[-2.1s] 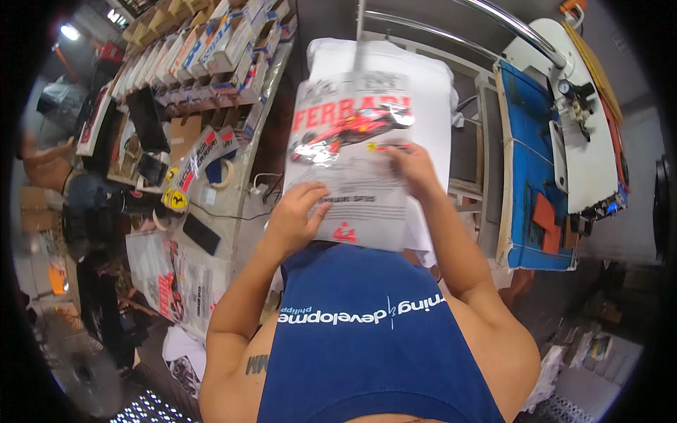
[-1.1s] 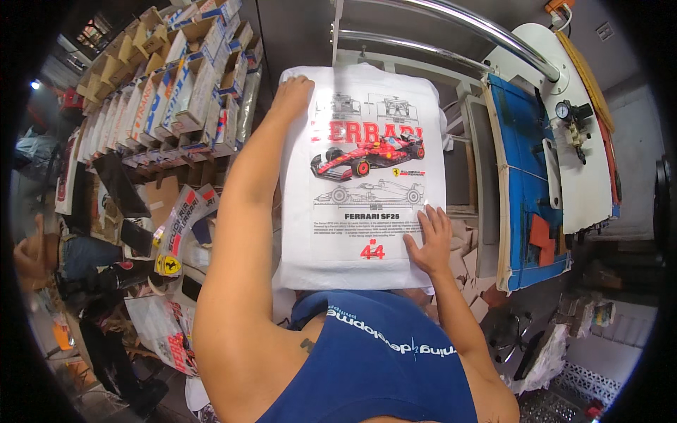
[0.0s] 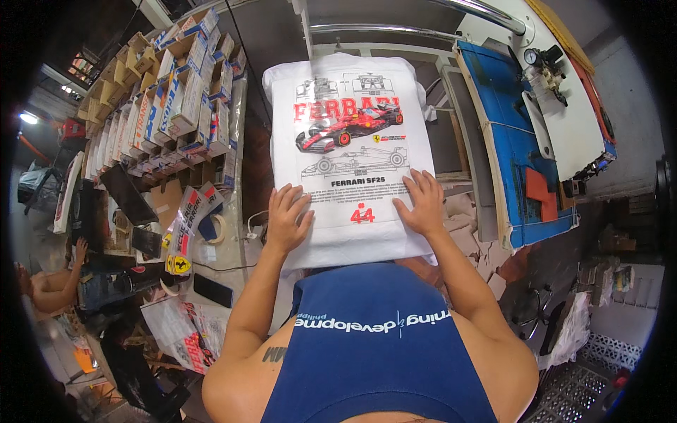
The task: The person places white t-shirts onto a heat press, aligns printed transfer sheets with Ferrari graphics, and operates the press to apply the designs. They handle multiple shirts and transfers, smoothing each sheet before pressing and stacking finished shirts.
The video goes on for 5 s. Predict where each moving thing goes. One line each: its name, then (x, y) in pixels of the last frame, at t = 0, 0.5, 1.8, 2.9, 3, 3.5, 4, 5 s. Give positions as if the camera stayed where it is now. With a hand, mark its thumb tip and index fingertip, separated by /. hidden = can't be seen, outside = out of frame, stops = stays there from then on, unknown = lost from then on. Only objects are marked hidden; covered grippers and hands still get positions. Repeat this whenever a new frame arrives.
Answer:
left hand: (308, 214)/(307, 200) (311, 214)/(308, 197) (309, 215)/(307, 198) (260, 171)/(276, 170) (253, 168)/(267, 166) (265, 122)/(292, 129) (243, 115)/(250, 111) (271, 162)/(263, 152)
right hand: (397, 201)/(406, 179) (399, 201)/(407, 180) (399, 202)/(405, 184) (434, 167)/(422, 171) (440, 164)/(428, 168) (426, 117)/(408, 125) (438, 97)/(428, 97) (427, 150)/(431, 140)

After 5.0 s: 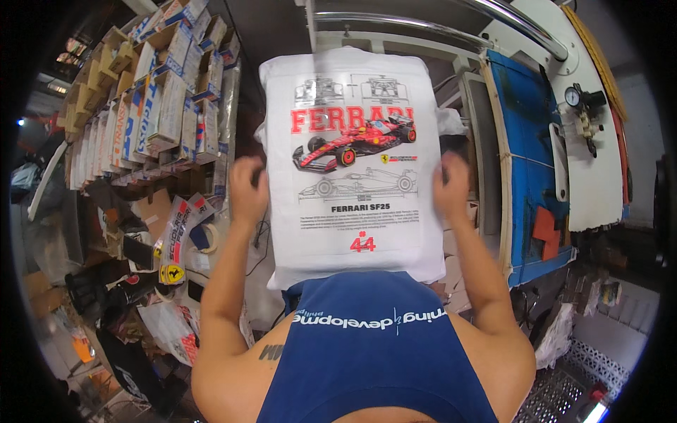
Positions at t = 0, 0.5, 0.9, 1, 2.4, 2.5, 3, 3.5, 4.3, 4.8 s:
white t-shirt: (353, 169) (353, 169) (353, 169) (353, 169) (353, 168) (353, 169) (355, 170) (356, 170) (352, 183) (360, 199)
left hand: (265, 173)/(256, 161) (305, 236)/(304, 220) (287, 195)/(285, 189) (272, 162)/(271, 158) (239, 100)/(250, 97) (238, 99)/(249, 97) (250, 108)/(250, 108) (256, 190)/(273, 188) (243, 201)/(240, 181) (299, 253)/(300, 243)
right hand: (437, 169)/(443, 158) (399, 233)/(408, 213) (423, 183)/(433, 174) (432, 155)/(437, 152) (458, 103)/(449, 99) (458, 102)/(449, 98) (456, 106)/(447, 106) (441, 192)/(430, 192) (463, 197)/(457, 194) (513, 229)/(517, 225)

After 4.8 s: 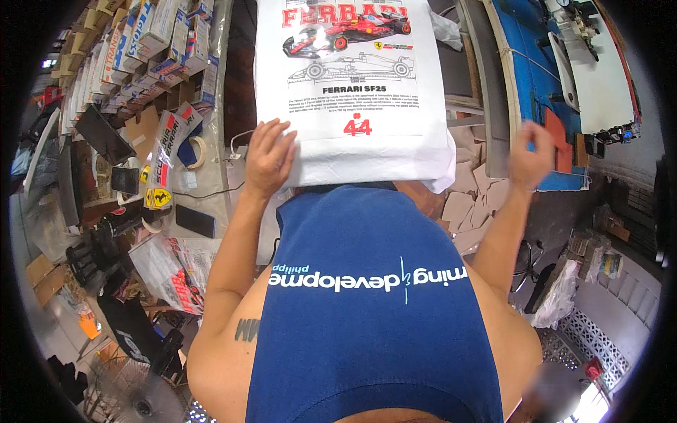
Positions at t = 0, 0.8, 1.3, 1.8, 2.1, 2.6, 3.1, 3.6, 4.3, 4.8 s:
blue and white heat press head: (552, 69) (556, 73) (538, 69) (444, 38) (378, 51) (349, 49) (352, 44) (336, 44) (339, 65) (342, 50)
left hand: (288, 147)/(289, 133) (299, 147)/(299, 134) (299, 146)/(300, 133) (257, 134)/(257, 128) (224, 166)/(223, 161) (265, 236)/(263, 230) (398, 305)/(368, 284) (406, 303)/(371, 282) (379, 303)/(358, 279) (335, 307)/(313, 278)
right hand: (523, 127)/(527, 125) (592, 134)/(589, 141) (577, 123)/(572, 131) (461, 103)/(554, 78) (364, 93)/(455, 26) (352, 109)/(380, 74) (334, 101)/(346, 48) (329, 104)/(340, 59) (335, 102)/(347, 66) (345, 92)/(371, 62)

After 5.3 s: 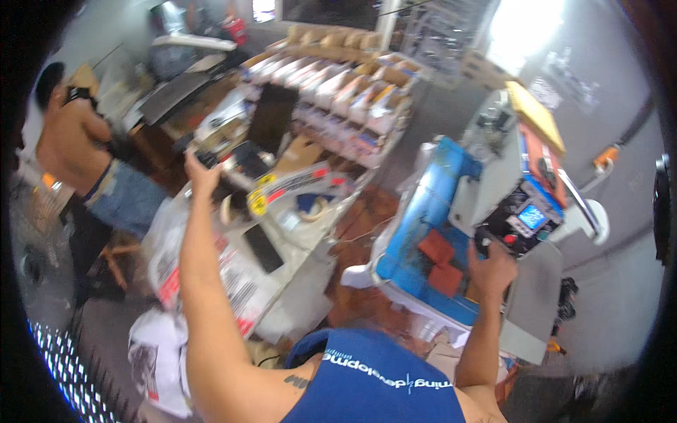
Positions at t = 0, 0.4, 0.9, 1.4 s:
blue and white heat press head: (471, 211) (474, 212) (484, 218) (484, 218)
black water bottle: (207, 164) (209, 159) (487, 346) (522, 419)
left hand: (218, 165)/(191, 148) (213, 157)/(193, 131) (458, 369)/(482, 284) (516, 418)/(533, 413)
right hand: (473, 243)/(488, 245) (470, 243)/(485, 249) (431, 366)/(482, 315) (498, 422)/(519, 405)

